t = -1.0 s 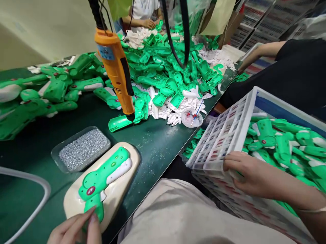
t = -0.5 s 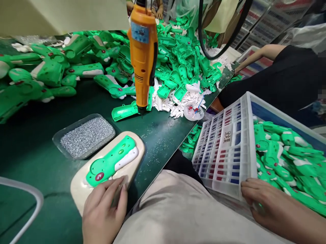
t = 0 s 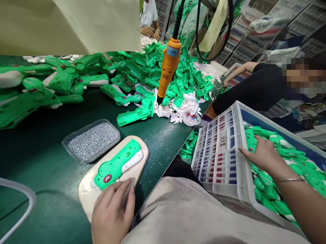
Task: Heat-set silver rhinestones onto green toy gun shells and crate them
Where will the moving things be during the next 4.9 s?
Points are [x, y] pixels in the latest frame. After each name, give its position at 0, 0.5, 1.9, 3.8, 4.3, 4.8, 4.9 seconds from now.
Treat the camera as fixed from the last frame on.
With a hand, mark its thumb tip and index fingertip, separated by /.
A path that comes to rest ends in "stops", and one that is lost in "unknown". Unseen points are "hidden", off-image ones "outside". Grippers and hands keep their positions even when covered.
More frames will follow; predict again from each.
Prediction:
right hand: [236, 149]/[241, 143] [239, 158]/[237, 152] unknown

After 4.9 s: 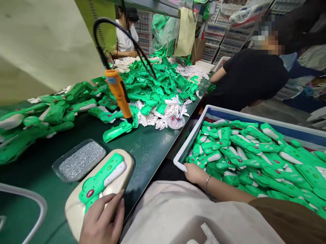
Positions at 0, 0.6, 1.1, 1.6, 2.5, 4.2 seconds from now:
white plastic crate with blue rim: [252, 163] [223, 150] [201, 141] stops
left hand: [120, 201]/[124, 193] [97, 215]/[95, 205] [102, 210]/[95, 196] [72, 163]/[77, 170] [82, 188]/[88, 189] [109, 186]/[114, 187]

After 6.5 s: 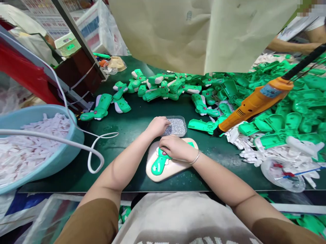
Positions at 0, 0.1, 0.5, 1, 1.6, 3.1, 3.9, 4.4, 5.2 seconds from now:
green and white toy gun: [164, 157] [164, 157] [164, 157] [164, 157] [164, 157] [164, 157] [174, 151] [173, 151] [168, 153]
orange electric screwdriver: [255, 105] [255, 105] [255, 105] [253, 105] [218, 116] [219, 117] [232, 124] [193, 120] [190, 123]
right hand: [161, 147]/[160, 150] [162, 148]/[161, 150] [205, 139]/[199, 136] [223, 120]/[229, 116] [214, 132]/[197, 132] [224, 133]/[199, 132] [220, 144]/[192, 140] [196, 137]/[179, 137] [189, 145]/[168, 141]

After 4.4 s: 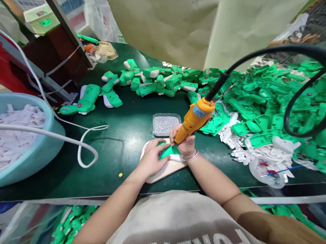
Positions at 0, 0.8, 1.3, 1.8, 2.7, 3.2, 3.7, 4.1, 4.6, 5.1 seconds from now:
green and white toy gun: [167, 151] [162, 154] [161, 154] [158, 160] [166, 152] hidden hidden hidden hidden hidden
orange electric screwdriver: [194, 121] [190, 127] [168, 127] [164, 146] [231, 131] [257, 107] stops
left hand: [168, 155]/[171, 146] [156, 162]/[154, 143] [157, 162]/[154, 143] [156, 173]/[158, 144] [160, 167]/[158, 142] unknown
right hand: [196, 139]/[176, 138] [190, 149]/[165, 143] [175, 145]/[157, 143] [173, 161]/[156, 156] [216, 147]/[187, 140] [201, 129]/[201, 126] [201, 118]/[198, 107] [245, 226]/[244, 215] [233, 221]/[240, 229] [211, 213]/[210, 219]

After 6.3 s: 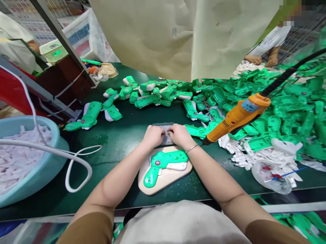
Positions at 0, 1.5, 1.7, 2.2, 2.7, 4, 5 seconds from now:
left hand: [162, 134]/[165, 136] [163, 135]/[164, 137] [161, 135]/[164, 137] [171, 160]/[172, 162] [169, 167]/[172, 164] [155, 166]/[156, 167] [144, 176]/[145, 176]
right hand: [171, 131]/[167, 133] [172, 137]/[167, 136] [170, 132]/[167, 133] [184, 143]/[181, 143] [187, 167]/[183, 169] [168, 145]/[166, 145] [166, 153]/[165, 154]

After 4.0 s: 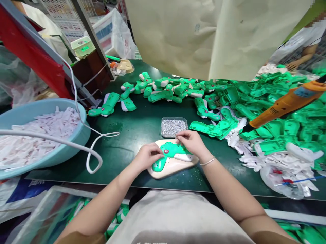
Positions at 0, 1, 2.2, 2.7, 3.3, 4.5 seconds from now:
orange electric screwdriver: [286, 105] [286, 105] [286, 105] [233, 114] [219, 117] [200, 118]
left hand: [162, 154]/[163, 155] [152, 159]/[153, 160] [172, 131]/[172, 132] [169, 129]/[171, 130] [158, 162]/[159, 165] [169, 155]/[173, 148]
right hand: [176, 136]/[174, 136] [174, 143]/[172, 145] [189, 141]/[185, 138] [221, 135]/[208, 126] [211, 132]/[200, 130] [199, 138]/[183, 135]

